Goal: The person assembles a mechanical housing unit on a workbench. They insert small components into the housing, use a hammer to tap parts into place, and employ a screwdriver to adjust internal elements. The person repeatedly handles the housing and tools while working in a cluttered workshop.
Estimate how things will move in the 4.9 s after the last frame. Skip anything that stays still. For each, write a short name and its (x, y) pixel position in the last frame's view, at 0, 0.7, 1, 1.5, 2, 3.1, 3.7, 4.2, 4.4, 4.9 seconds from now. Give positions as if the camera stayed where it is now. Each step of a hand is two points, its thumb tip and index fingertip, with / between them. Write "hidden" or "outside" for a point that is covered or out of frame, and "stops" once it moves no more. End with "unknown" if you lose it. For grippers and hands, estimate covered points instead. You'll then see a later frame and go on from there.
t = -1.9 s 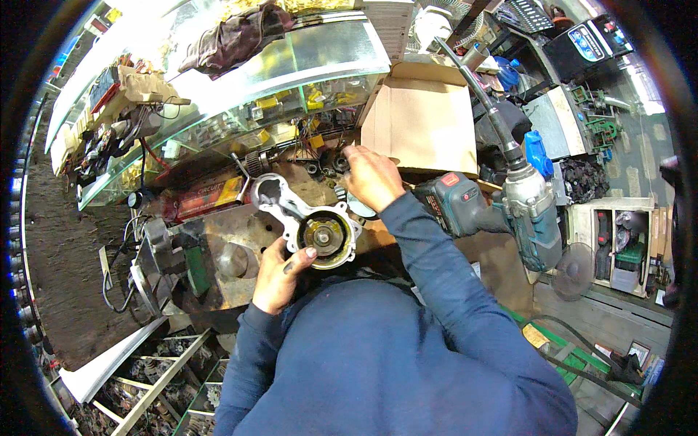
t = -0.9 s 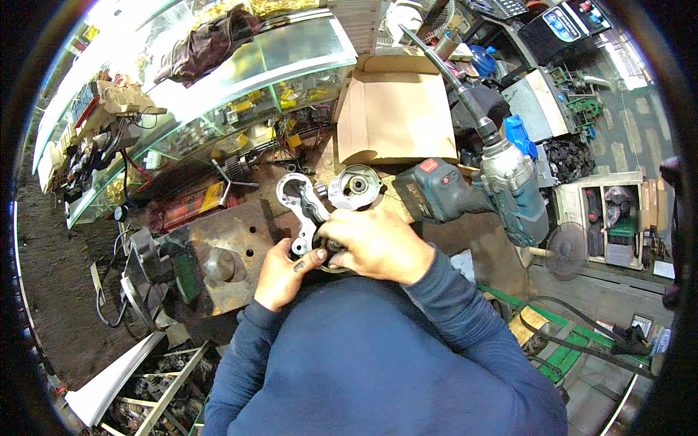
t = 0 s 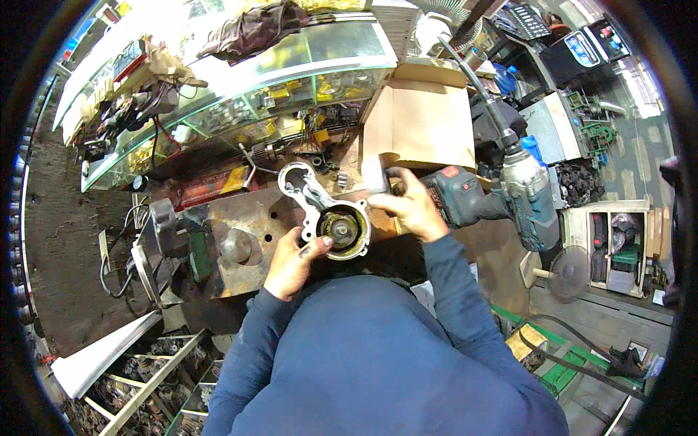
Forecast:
aluminium starter motor housing: (326, 215) (338, 199) (341, 204) (330, 196) (242, 230) (226, 234) (230, 245) (230, 233) stops
round aluminium housing cover: (375, 177) (382, 205) (384, 211) (374, 219) (290, 255) (263, 262) (251, 273) (258, 258) stops
left hand: (328, 238)/(323, 230) (351, 235)/(340, 233) (356, 242)/(343, 232) (338, 241)/(333, 223) (264, 288)/(273, 253) (245, 295)/(259, 257) (257, 299)/(269, 271) (255, 288)/(267, 259) stops
right hand: (373, 200)/(386, 174) (398, 207)/(390, 196) (398, 214)/(390, 195) (394, 216)/(377, 198) (351, 184)/(354, 166) (357, 182)/(358, 175) (328, 181)/(340, 154) (342, 174)/(345, 157) (335, 173)/(341, 163) (356, 161)/(353, 164)

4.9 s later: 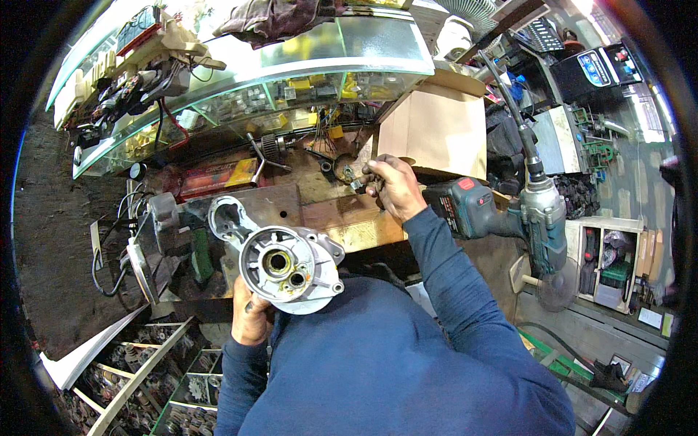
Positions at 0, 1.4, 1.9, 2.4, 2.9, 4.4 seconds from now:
black forked lever: (327, 167) (327, 167) (327, 167) (327, 167) (327, 167) (371, 207)
dark metal bolts: (372, 174) hidden (365, 157) (352, 155) (339, 153) (369, 178)
right hand: (369, 162)/(366, 163) (350, 182)/(361, 175) (363, 149)/(358, 153) (351, 138)/(359, 136) (332, 146)/(331, 148) (364, 190)/(358, 186)

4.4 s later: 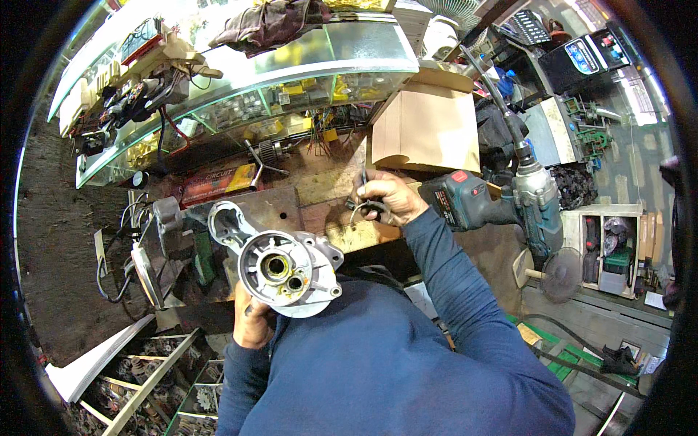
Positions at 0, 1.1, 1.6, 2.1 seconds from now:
aluminium starter motor housing: (237, 234) (409, 242) (513, 229) (549, 179)
round aluminium housing cover: (286, 272) (414, 291) (503, 268) (547, 212)
black forked lever: (369, 206) (459, 306) (479, 305) (533, 261)
left hand: (259, 294)/(276, 261) (396, 294)/(390, 278) (508, 263)/(495, 248) (552, 210)/(539, 200)
right hand: (360, 189)/(355, 186) (453, 305)/(454, 299) (481, 297)/(480, 296) (531, 258)/(530, 256)

